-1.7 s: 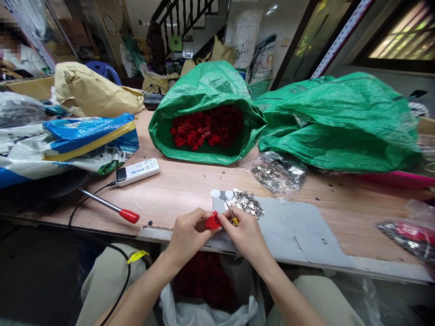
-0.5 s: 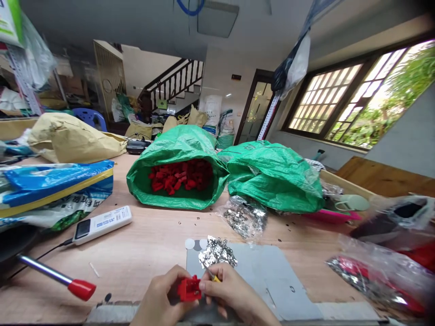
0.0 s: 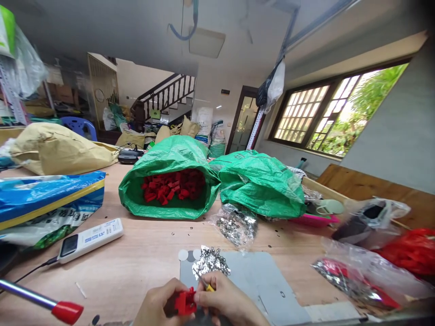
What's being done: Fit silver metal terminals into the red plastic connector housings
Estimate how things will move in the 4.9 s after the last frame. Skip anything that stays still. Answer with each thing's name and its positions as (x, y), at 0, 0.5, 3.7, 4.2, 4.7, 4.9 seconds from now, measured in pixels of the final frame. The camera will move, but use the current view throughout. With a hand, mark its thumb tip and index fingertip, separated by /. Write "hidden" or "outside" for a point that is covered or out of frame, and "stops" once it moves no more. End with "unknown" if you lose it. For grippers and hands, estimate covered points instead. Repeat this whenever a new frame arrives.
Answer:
red plastic connector housing: (186, 302) (186, 302) hidden hidden (181, 291) (181, 294)

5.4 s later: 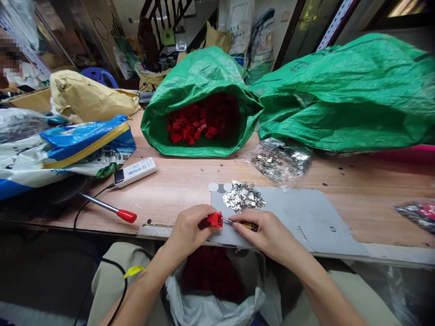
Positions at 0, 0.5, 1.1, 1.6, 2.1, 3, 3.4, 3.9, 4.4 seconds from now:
right hand: (236, 222)/(227, 221) (235, 222)/(226, 223) (234, 223)/(228, 226) (235, 222)/(231, 225) (233, 223)/(229, 227) (231, 225)/(228, 230) (232, 224)/(228, 228) (234, 223)/(228, 226) (232, 223)/(228, 230)

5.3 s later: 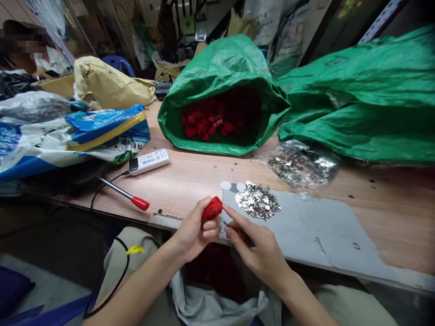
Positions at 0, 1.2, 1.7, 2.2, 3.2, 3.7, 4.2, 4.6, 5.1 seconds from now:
small yellow-handled screwdriver: (245, 237) hidden hidden hidden hidden (294, 171) (257, 202) (250, 205) (250, 208)
right hand: (230, 229)/(220, 209) (229, 138)/(230, 129) (232, 135)/(236, 131) (222, 131)/(227, 129) (279, 162)/(283, 163) (278, 172)/(279, 175) (238, 202)/(238, 194) (235, 206)/(233, 196) (233, 202)/(243, 213)

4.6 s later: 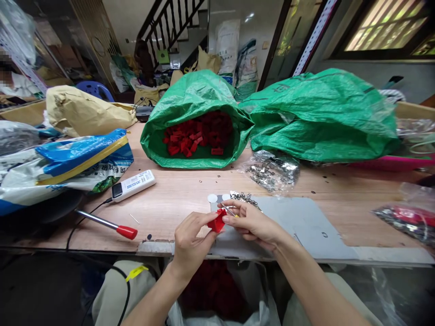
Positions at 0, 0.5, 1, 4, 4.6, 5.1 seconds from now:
red plastic connector housing: (217, 221) (214, 222) (216, 234) hidden (218, 235) (219, 232)
small yellow-handled screwdriver: (235, 214) (235, 217) (235, 229) hidden (244, 212) (254, 219)
left hand: (218, 226)/(220, 214) (217, 227)/(216, 216) (218, 243)/(217, 229) unknown
right hand: (221, 217)/(219, 207) (219, 214)/(229, 223) (222, 230)/(223, 236) unknown

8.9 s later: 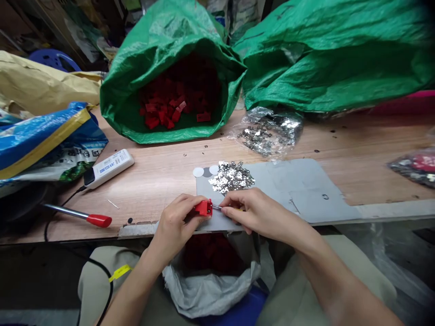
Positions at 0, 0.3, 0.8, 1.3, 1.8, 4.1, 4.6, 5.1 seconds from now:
right hand: (224, 209)/(224, 217) (223, 209)/(225, 217) (225, 208)/(228, 218) (223, 208)/(229, 219) (220, 209)/(225, 216) (179, 114)/(184, 111) (309, 130)/(308, 132) (263, 135)/(262, 142)

